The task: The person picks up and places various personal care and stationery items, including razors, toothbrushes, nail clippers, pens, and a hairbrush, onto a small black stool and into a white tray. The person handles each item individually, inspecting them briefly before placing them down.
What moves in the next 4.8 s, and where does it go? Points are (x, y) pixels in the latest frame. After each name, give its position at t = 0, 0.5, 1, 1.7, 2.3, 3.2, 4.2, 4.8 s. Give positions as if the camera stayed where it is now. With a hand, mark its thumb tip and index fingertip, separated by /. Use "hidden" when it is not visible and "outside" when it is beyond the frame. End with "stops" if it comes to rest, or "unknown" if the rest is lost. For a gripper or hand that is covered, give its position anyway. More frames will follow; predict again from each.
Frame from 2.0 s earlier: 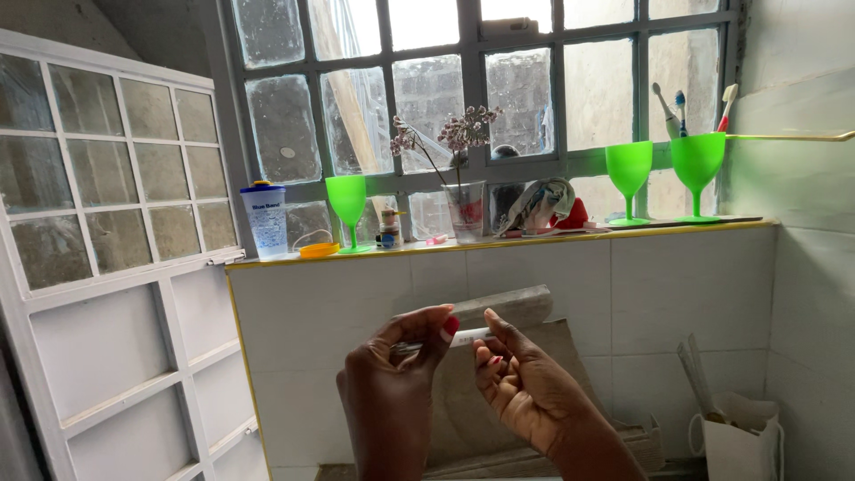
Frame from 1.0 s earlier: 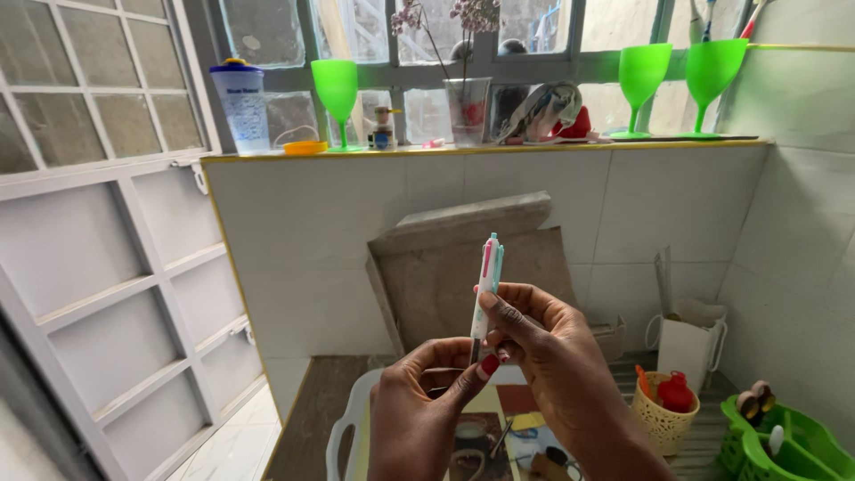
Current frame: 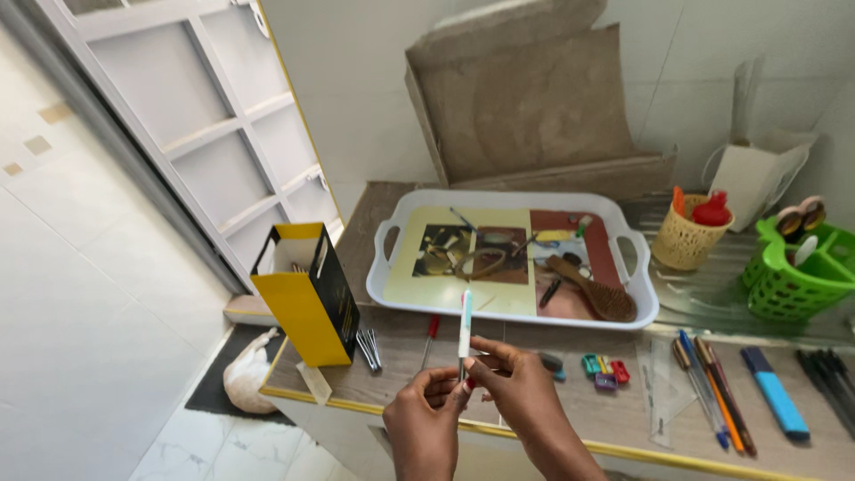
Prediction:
white multicolour pen: (465, 337) (457, 349) (453, 347) (446, 345) (418, 361) hidden hidden hidden
wooden hairbrush with red back: (597, 294) (597, 294) (597, 294) (597, 294) (597, 294) hidden hidden (551, 211)
left hand: (468, 382)/(456, 372) (459, 382)/(453, 376) (454, 377)/(445, 368) (447, 380)/(437, 361) (416, 383)/(405, 345) (498, 241)/(496, 224) (536, 297)/(534, 283) (550, 218)/(544, 213)
right hand: (465, 360)/(471, 343) (463, 385)/(462, 361) (466, 398)/(452, 362) (461, 403)/(446, 367) (476, 369)/(462, 338) (549, 239)/(546, 220) (552, 263)/(552, 251) (555, 172)/(557, 179)

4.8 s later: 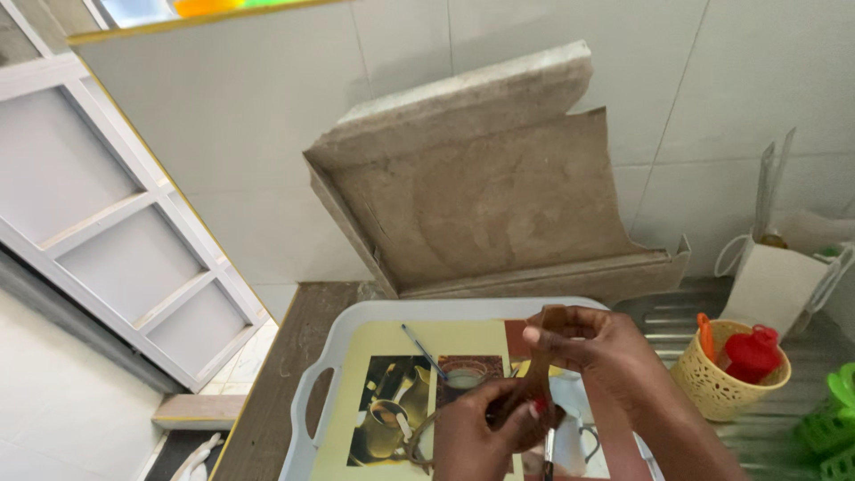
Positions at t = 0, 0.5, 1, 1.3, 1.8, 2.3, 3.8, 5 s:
wooden hairbrush with red back: (534, 381) (469, 239) (446, 261) (408, 317) outside hidden outside hidden
left hand: (534, 410)/(523, 384) (408, 275)/(395, 222) (456, 250)/(416, 213) (382, 281)/(378, 277) outside unknown
right hand: (535, 334)/(538, 328) (572, 228)/(557, 241) (481, 314)/(432, 350) (462, 318)/(431, 309) outside unknown

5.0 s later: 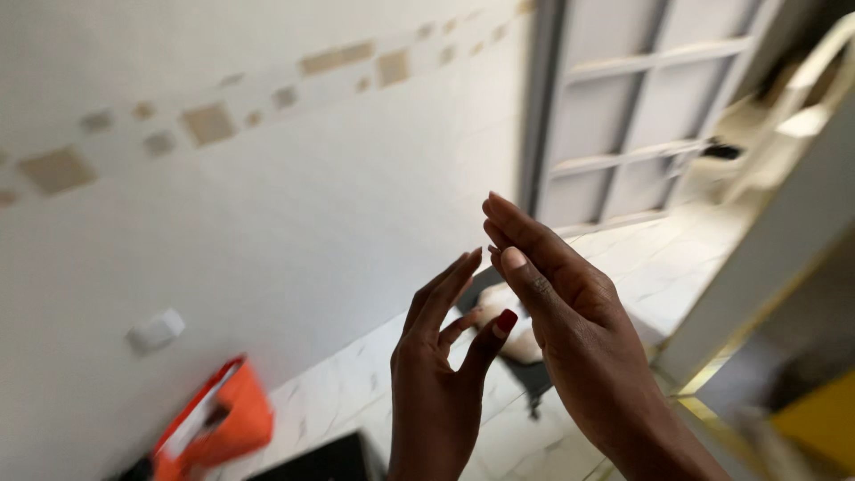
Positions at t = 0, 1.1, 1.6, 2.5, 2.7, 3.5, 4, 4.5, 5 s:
left hand: (507, 315)/(472, 243) outside outside unknown
right hand: (513, 257)/(493, 206) outside outside unknown

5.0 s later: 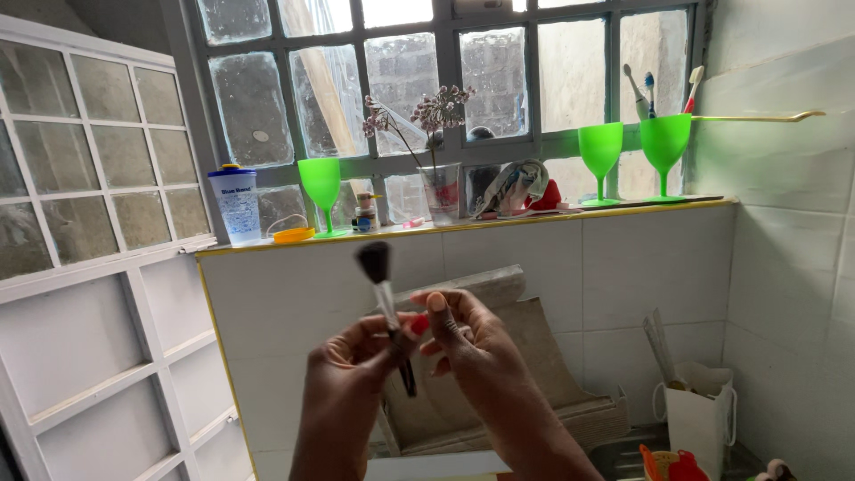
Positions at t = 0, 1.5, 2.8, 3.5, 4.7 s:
black makeup brush: (391, 318) (683, 267) (841, 314) (819, 419) (796, 419)
left hand: (412, 328)/(416, 322) (515, 287)/(474, 225) (843, 314)/(815, 310) (785, 445)/(773, 404) (770, 441)/(773, 422)
right hand: (435, 299)/(416, 307) (658, 279)/(668, 264) outside/(852, 269) (823, 387)/(820, 379) (800, 397)/(798, 387)

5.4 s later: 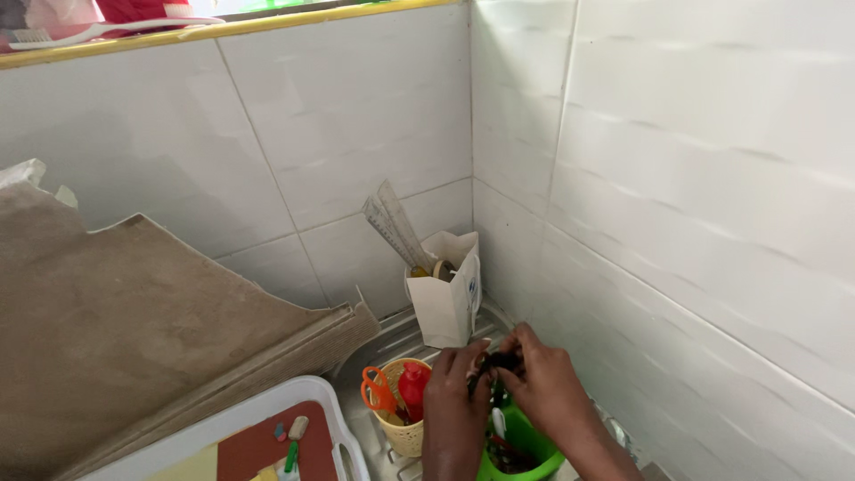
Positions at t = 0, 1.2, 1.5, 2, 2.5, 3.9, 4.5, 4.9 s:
left hand: (487, 377)/(485, 339) (497, 369)/(499, 315) (413, 349)/(410, 284) outside outside unknown
right hand: (498, 370)/(505, 344) (518, 330)/(509, 292) (437, 298)/(430, 247) (60, 454)/(22, 375) outside unknown

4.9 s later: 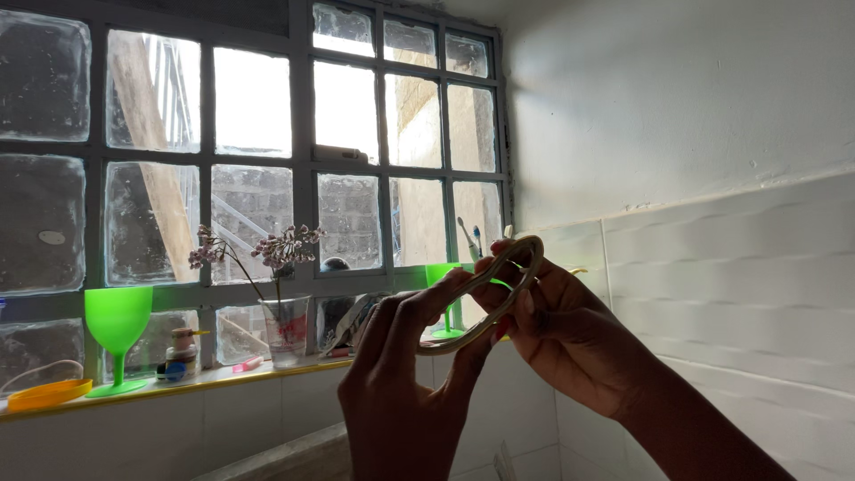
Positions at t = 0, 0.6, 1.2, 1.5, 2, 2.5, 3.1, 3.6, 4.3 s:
squashed yellowish tape roll: (478, 297) (489, 323) (499, 410) (501, 420) (495, 456) (478, 451) (408, 479) outside outside
cream masking tape roll: outside outside outside outside (532, 479) (530, 448) (446, 447) outside outside
left hand: (491, 330)/(456, 273) (478, 330)/(481, 299) (495, 401)/(502, 399) (499, 417)/(506, 418) (492, 449)/(499, 451) (475, 448)/(481, 446) (379, 471)/(416, 460) outside outside
right hand: (514, 310)/(496, 249) (505, 327)/(471, 311) (525, 440)/(519, 446) outside outside (521, 451)/(524, 441) (454, 414)/(440, 403) outside/(369, 453) outside

